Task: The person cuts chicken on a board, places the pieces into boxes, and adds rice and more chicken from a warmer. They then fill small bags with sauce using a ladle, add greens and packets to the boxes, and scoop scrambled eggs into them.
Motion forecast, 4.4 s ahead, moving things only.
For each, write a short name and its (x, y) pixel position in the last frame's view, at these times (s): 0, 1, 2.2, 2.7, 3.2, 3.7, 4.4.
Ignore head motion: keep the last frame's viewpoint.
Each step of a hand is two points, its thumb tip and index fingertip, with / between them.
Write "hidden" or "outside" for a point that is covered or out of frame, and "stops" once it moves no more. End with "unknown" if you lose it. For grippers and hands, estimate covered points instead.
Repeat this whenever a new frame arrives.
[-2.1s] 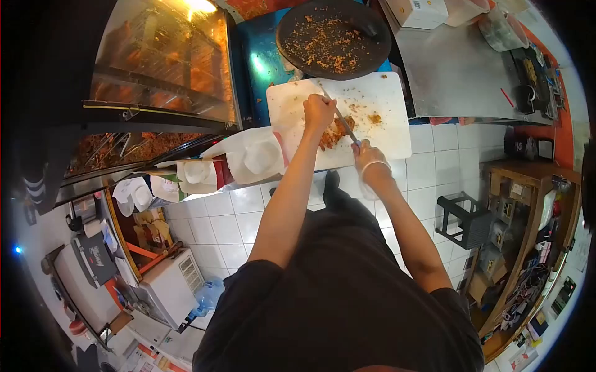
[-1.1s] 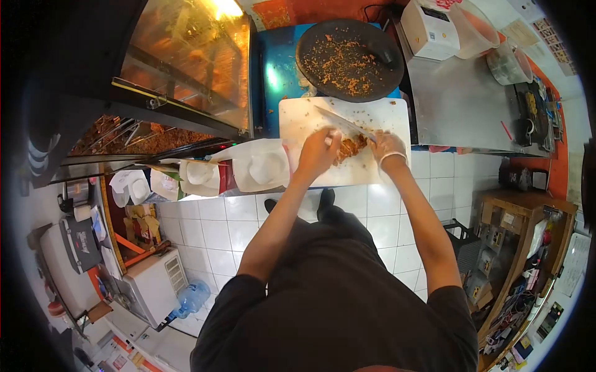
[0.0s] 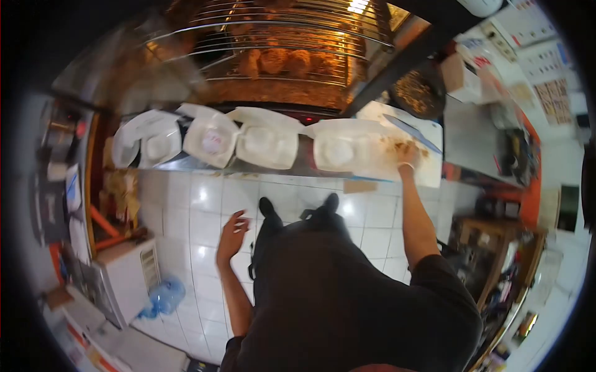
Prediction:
sliced fried chicken: (403, 149) (179, 139) stops
fried chicken piece: hidden hidden hidden (252, 62) (234, 139) (233, 144) (233, 144)
left hand: (248, 221)/(245, 211) (239, 236)/(233, 228) (216, 247)/(217, 244) (226, 252)/(228, 249) (213, 168)/(212, 158) (215, 192)/(211, 177) (251, 196)/(253, 179)
right hand: (402, 144)/(408, 142) (188, 145)/(186, 132) (235, 31)/(246, 12) (221, 79)/(238, 52) (219, 150)/(222, 140) (257, 22)/(261, 5) (266, 149)/(266, 137)

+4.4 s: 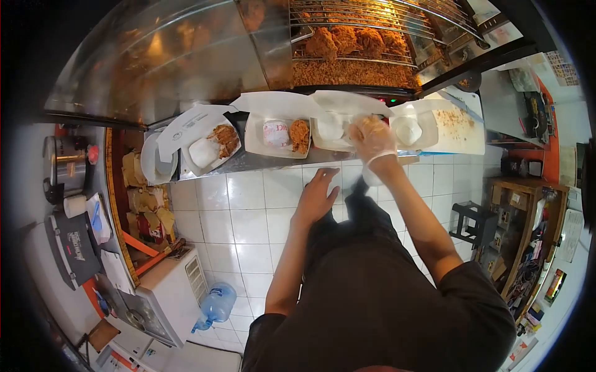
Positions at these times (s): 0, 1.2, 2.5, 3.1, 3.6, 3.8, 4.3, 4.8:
fried chicken piece: hidden hidden hidden hidden (322, 102) (260, 123) (252, 136) (258, 140)
left hand: (337, 188)/(336, 170) (294, 227)/(285, 215) (298, 227)/(290, 215) (286, 243)/(278, 235) (275, 182)/(254, 166) (277, 170)/(245, 157) (278, 181)/(255, 165) (373, 188)/(339, 144)
right hand: (353, 136)/(350, 123) outside (422, 87)/(421, 72) outside (349, 123)/(339, 100) (275, 134)/(265, 109) (268, 163)/(258, 150) (341, 105)/(363, 79)

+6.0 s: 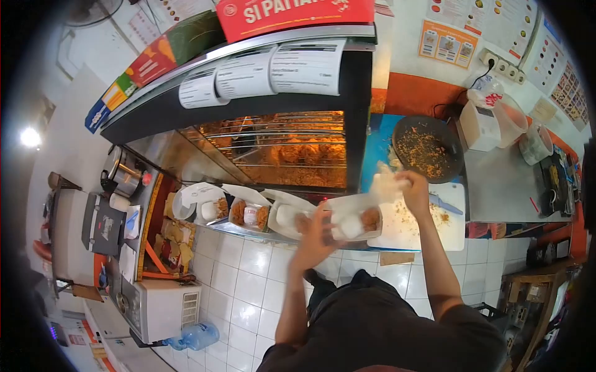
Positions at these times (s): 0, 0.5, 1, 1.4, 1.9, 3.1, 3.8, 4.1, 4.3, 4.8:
white order receipt: (199, 89) (199, 89) (199, 89) (205, 133) (242, 209) (255, 203) hidden hidden hidden (251, 203)
white order receipt: (305, 68) (305, 68) (305, 68) (324, 72) (341, 227) (341, 221) hidden hidden hidden hidden
white order receipt: (245, 75) (245, 75) (245, 75) (245, 75) (245, 75) (245, 75) (245, 75) (268, 84) (220, 180) (212, 210)
left hand: (342, 241)/(328, 209) (273, 290)/(262, 276) (185, 149)/(168, 132) (195, 146)/(188, 136) (237, 219)/(238, 207) (244, 212)/(249, 208) (237, 204)/(239, 194) (214, 195)/(213, 186) (198, 203)/(196, 191) (204, 210)/(202, 205)
right hand: (405, 185)/(396, 180) (363, 154)/(355, 160) (382, 148)/(382, 144) (327, 94)/(348, 86) (348, 232)/(344, 224) (333, 233)/(335, 223) (316, 171)/(320, 161) (254, 113)/(280, 91) (223, 188)/(229, 174) (266, 222)/(267, 217)

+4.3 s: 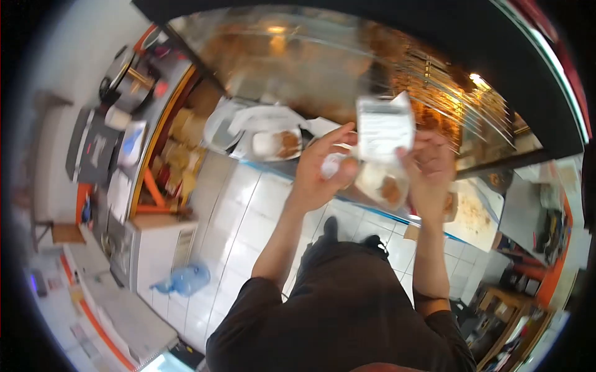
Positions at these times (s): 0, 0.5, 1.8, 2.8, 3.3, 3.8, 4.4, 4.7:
fried chicken piece: (348, 171) (348, 171) (348, 171) (348, 171) (348, 171) (348, 171) (352, 170) (367, 183)
fried chicken piece: (390, 191) (390, 191) (390, 191) (390, 191) (390, 191) (390, 191) (399, 186) (421, 199)
fried chicken piece: (450, 204) (450, 204) (450, 204) (450, 204) (450, 204) (428, 207) (434, 210) (456, 220)
fried chicken piece: (315, 159) (315, 159) (315, 159) (315, 159) (315, 159) (315, 159) (316, 163) (330, 174)
white takeaway box with rice: (276, 144) (276, 144) (276, 144) (276, 144) (281, 147) (283, 145) (282, 143) (292, 150)
takeaway box with wrapped rice: (335, 165) (335, 165) (335, 165) (335, 165) (331, 165) (333, 168) (334, 167) (348, 179)
red and white takeaway box with rice: (382, 185) (382, 185) (382, 185) (382, 185) (381, 184) (379, 184) (387, 181) (408, 194)
red and white takeaway box with rice: (448, 205) (448, 205) (448, 205) (448, 205) (433, 203) (420, 205) (428, 208) (450, 219)
white order receipt: hidden (334, 149) (334, 149) (334, 149) (334, 149) (334, 149) (331, 153) (345, 164)
white order receipt: hidden hidden hidden (435, 206) (435, 206) (421, 198) (432, 198) (456, 209)
white order receipt: (385, 128) (269, 144) hidden hidden hidden hidden hidden hidden
sliding glass warmer door: (289, 65) (289, 65) (302, 65) (442, 122) (428, 111) stops
left hand: (353, 155)/(353, 135) (262, 144)/(259, 136) (263, 109)/(250, 95) (302, 153)/(299, 145) (310, 144)/(304, 144) (316, 142)/(307, 144) (313, 143)/(306, 145) (326, 151)/(318, 153)
right hand: (408, 149)/(425, 134) (391, 191)/(392, 184) (416, 104)/(368, 100) (505, 196)/(488, 167) (405, 196)/(411, 198) (398, 196)/(403, 192) (414, 200)/(417, 193) (437, 214)/(438, 209)

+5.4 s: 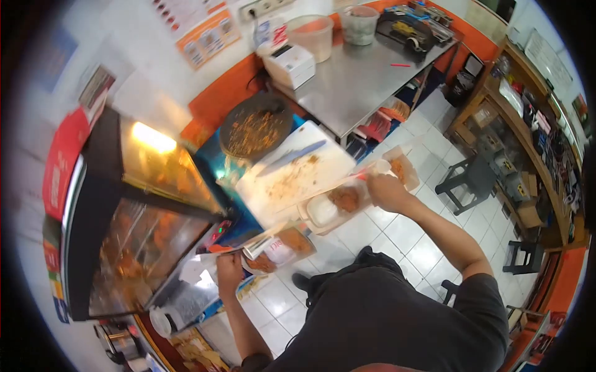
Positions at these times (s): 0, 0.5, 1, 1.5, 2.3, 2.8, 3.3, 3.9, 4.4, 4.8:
fried chicken piece: (294, 241) (365, 132) (363, 91) (355, 66) stops
fried chicken piece: (345, 198) (388, 93) (380, 71) (368, 55) stops
fried chicken piece: (398, 169) (423, 88) (405, 68) (385, 45) stops
fried chicken piece: (261, 261) (338, 143) (348, 96) (339, 76) stops
white takeaway box with rice: (212, 270) (297, 159) (318, 113) (321, 83) stops
takeaway box with wrapped rice: (277, 250) (351, 140) (355, 97) (349, 68) stops
red and white takeaway box with rice: (333, 206) (379, 95) (374, 73) (365, 55) stops
red and white takeaway box with rice: (389, 173) (418, 86) (400, 65) (383, 38) (382, 44) stops
white order receipt: (258, 246) (337, 134) (346, 93) (338, 64) (338, 64) (338, 64) (367, 76) (374, 86) (364, 82) (364, 81)
white order receipt: hidden hidden hidden hidden hidden hidden hidden hidden (321, 77) (334, 83)
left hand: (236, 249)/(238, 260) (320, 132)/(318, 141) (334, 89)/(331, 96) (337, 61)/(337, 65) (388, 51)/(387, 49) (342, 59)/(336, 56) (367, 71)/(363, 68) (360, 76)/(360, 75) (343, 77)/(338, 72) (329, 79)/(322, 78)
right hand: (373, 189)/(371, 183) (405, 91)/(404, 87) (392, 69)/(389, 68) (379, 38)/(379, 37) (403, 57)/(397, 53) (402, 50)/(398, 49) (376, 73)/(377, 71) (383, 82)/(378, 81) (373, 78)/(367, 75) (356, 72)/(355, 71)

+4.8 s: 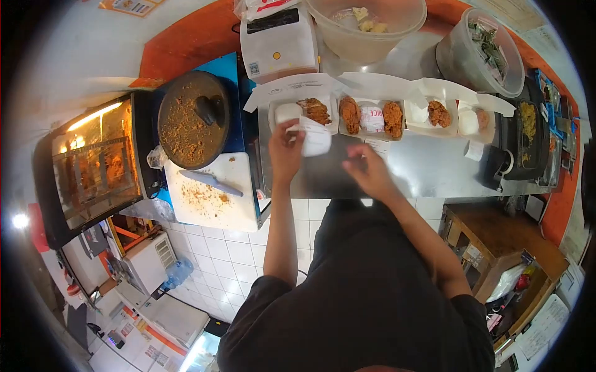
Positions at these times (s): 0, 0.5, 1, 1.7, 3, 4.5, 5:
white order receipt: (313, 137) (329, 157) (326, 152) stops
small clear packet of greens: hidden hidden hidden hidden (454, 138) (471, 109) (471, 109)
small clear packet of greens: hidden hidden hidden hidden (455, 136) (434, 115) (434, 115)
small clear packet of greens: hidden hidden hidden hidden (467, 132) (378, 163) (376, 105)
small clear packet of greens: hidden hidden hidden hidden (466, 128) (359, 160) (298, 130)
left hand: (304, 132)/(297, 121) (307, 147)/(314, 140) (296, 157)/(298, 150) (294, 195)/(293, 185) (474, 124)/(471, 122) (373, 152)/(366, 156) (288, 128)/(278, 112)
right hand: (349, 164)/(353, 156) (336, 170)/(332, 156) (353, 146)/(352, 143) (474, 46)/(475, 40) (491, 136)/(490, 133) (389, 156)/(388, 153) (386, 110)/(382, 98)

